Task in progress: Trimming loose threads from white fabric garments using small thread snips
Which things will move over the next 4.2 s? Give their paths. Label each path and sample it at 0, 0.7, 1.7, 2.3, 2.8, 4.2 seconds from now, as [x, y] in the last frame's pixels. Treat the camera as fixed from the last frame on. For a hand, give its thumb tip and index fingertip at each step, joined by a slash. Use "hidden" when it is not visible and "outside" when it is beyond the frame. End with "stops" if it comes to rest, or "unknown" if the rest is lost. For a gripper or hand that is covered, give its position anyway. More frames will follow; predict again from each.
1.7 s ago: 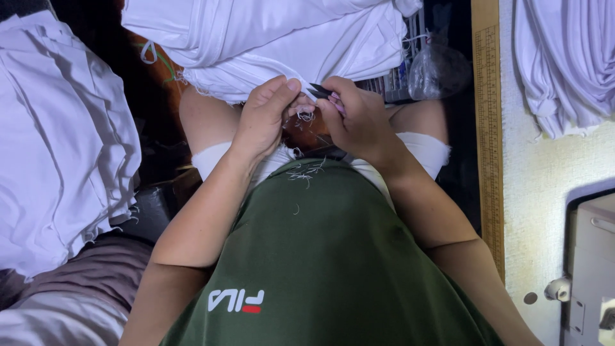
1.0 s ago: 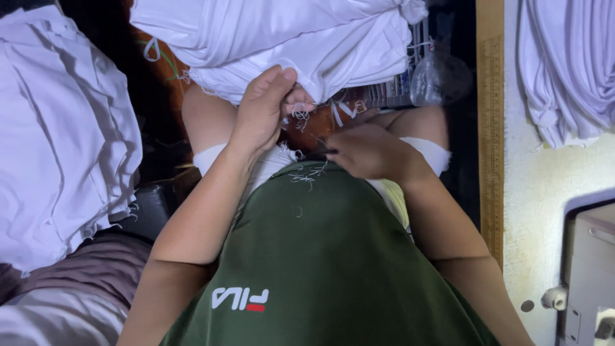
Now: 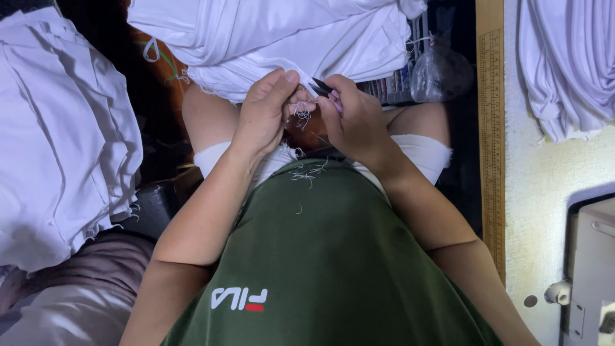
small black thread snips with purple handle: [329, 93] [353, 129] [348, 80] [352, 82] [350, 80] [346, 81]
left hand: [292, 75]/[300, 91] [296, 73]/[303, 89] [308, 84]/[319, 81] [328, 91]/[320, 78] [311, 79]/[319, 81] [330, 124]/[298, 111]
right hand: [322, 96]/[326, 82] [330, 130]/[334, 134] [331, 73]/[328, 80] [332, 75]/[328, 84] [332, 72]/[330, 83] [328, 85]/[335, 95]

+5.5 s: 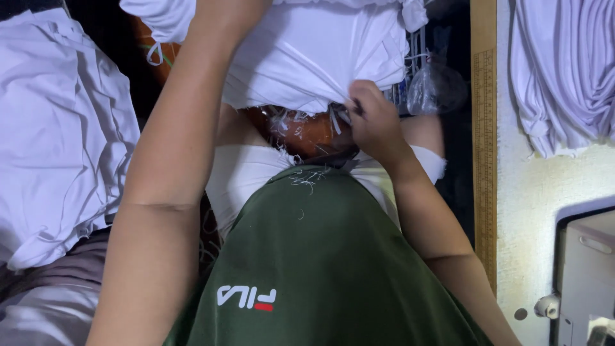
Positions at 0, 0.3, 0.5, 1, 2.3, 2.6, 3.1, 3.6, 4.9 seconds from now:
small black thread snips with purple handle: [357, 106] [375, 94] [371, 71] [374, 62] [348, 82] [346, 81] [350, 100] [350, 91] [326, 141]
white fabric garment: [312, 60] [317, 64] [316, 54] [324, 58] [325, 52] [326, 53] [330, 55] [329, 55] [334, 58]
right hand: [346, 98]/[348, 96] [361, 87]/[361, 92] [351, 68]/[355, 75] [352, 54]/[347, 59] [338, 88]/[344, 76] [336, 83]/[343, 71] [325, 105]/[342, 108] [332, 88]/[335, 98] [323, 144]/[327, 131]

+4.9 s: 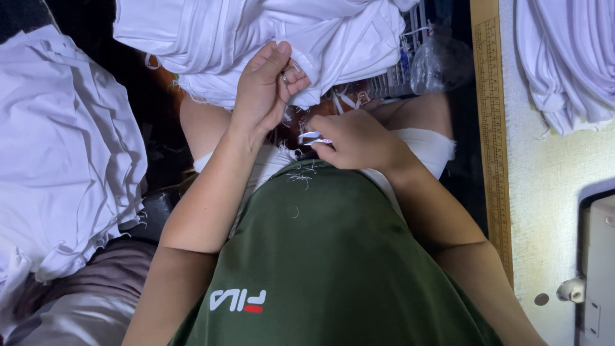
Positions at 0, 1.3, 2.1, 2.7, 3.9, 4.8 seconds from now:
small black thread snips with purple handle: [317, 140] [345, 80] [354, 98] [353, 104] hidden [344, 91]
white fabric garment: [315, 52] [304, 57] [319, 49] [316, 55] [286, 19] hidden
left hand: [287, 45]/[282, 64] [337, 100]/[314, 77] [321, 76]/[325, 84] [323, 90]/[328, 95] [283, 25]/[275, 40] [296, 67]/[297, 77]
right hand: [314, 144]/[318, 129] [328, 71]/[334, 80] [346, 77]/[342, 94] [349, 81]/[344, 92] [315, 86]/[333, 99] [322, 87]/[320, 77]

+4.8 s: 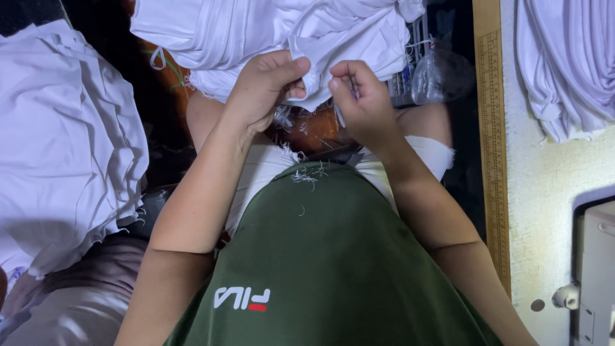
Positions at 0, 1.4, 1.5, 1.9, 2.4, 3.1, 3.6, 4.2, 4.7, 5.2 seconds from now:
small black thread snips with purple handle: [354, 88] [341, 89] [341, 90] [337, 90] [338, 96] [343, 92] [340, 93] [333, 88] [344, 107] [327, 159]
left hand: [309, 63]/[309, 73] [302, 62]/[303, 78] [301, 61]/[299, 78] [304, 64]/[303, 86] [302, 62]/[300, 82] [297, 60]/[296, 76] [300, 60]/[297, 79] [302, 61]/[301, 82] [305, 61]/[308, 76] [299, 57]/[297, 73]
right hand: [333, 83]/[330, 74] [331, 96]/[334, 75] [331, 96]/[335, 76] [328, 96]/[331, 76] [312, 106]/[335, 92] [336, 98]/[340, 80] [334, 97]/[336, 85] [331, 90]/[328, 88] [335, 105]/[332, 96] [324, 160]/[338, 160]

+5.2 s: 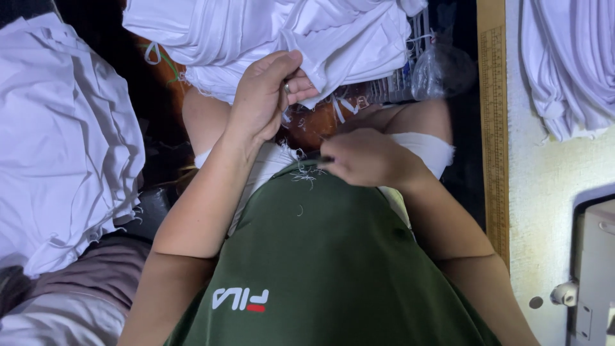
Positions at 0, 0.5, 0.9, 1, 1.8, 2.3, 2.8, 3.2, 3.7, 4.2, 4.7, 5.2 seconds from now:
small black thread snips with purple handle: [328, 159] [321, 100] [342, 123] [345, 103] [355, 83] [357, 90] [357, 91] [358, 91] [346, 124] [364, 103] [361, 88] [358, 91]
white fabric garment: [317, 50] [317, 52] [314, 51] [316, 50] [312, 54] [317, 53] [315, 57] [316, 56] [318, 56] [317, 57] [314, 58] [311, 61]
left hand: [299, 55]/[298, 71] [301, 57]/[298, 79] [298, 54]/[298, 75] [300, 56]/[299, 77] [322, 91]/[317, 84] [321, 90]/[326, 93] [336, 101]/[322, 87] [318, 87]/[322, 96] [319, 88]/[324, 97] [322, 94]/[327, 103] [329, 98]/[321, 91] [315, 111]/[317, 120]
right hand: [325, 160]/[339, 160] [333, 99]/[325, 94] [332, 126]/[332, 130] [339, 100]/[335, 95] [337, 74]/[332, 75] [341, 84]/[338, 85] [341, 85]/[337, 89] [341, 87]/[337, 89] [346, 102]/[329, 118] [356, 85]/[348, 106] [343, 81]/[340, 91] [340, 89]/[337, 95]

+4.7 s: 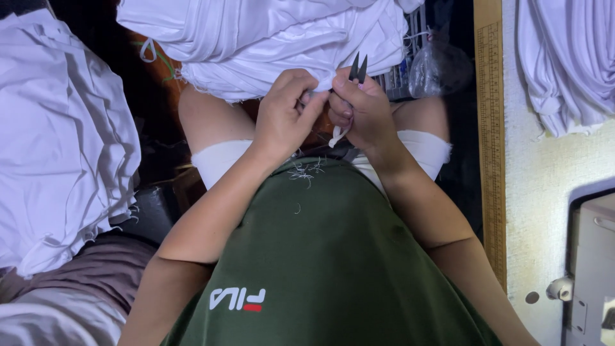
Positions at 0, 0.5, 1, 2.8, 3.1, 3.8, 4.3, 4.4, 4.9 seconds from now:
small black thread snips with purple handle: [356, 83] [353, 86] [342, 121] [351, 91] [347, 79] [334, 81] [321, 74] [319, 68] [312, 100]
white fabric garment: hidden hidden hidden [309, 58] [299, 56] [305, 51] [303, 44] [302, 41] [302, 48]
left hand: [324, 93]/[315, 85] [309, 106]/[312, 116] [315, 102]/[318, 109] unknown
right hand: [337, 76]/[335, 86] [334, 83]/[332, 90] [343, 95]/[326, 113] [330, 95]/[328, 89] [325, 81]/[321, 75] [309, 85]/[317, 105] [305, 68]/[308, 83] [298, 65]/[302, 81] [294, 99]/[306, 82]

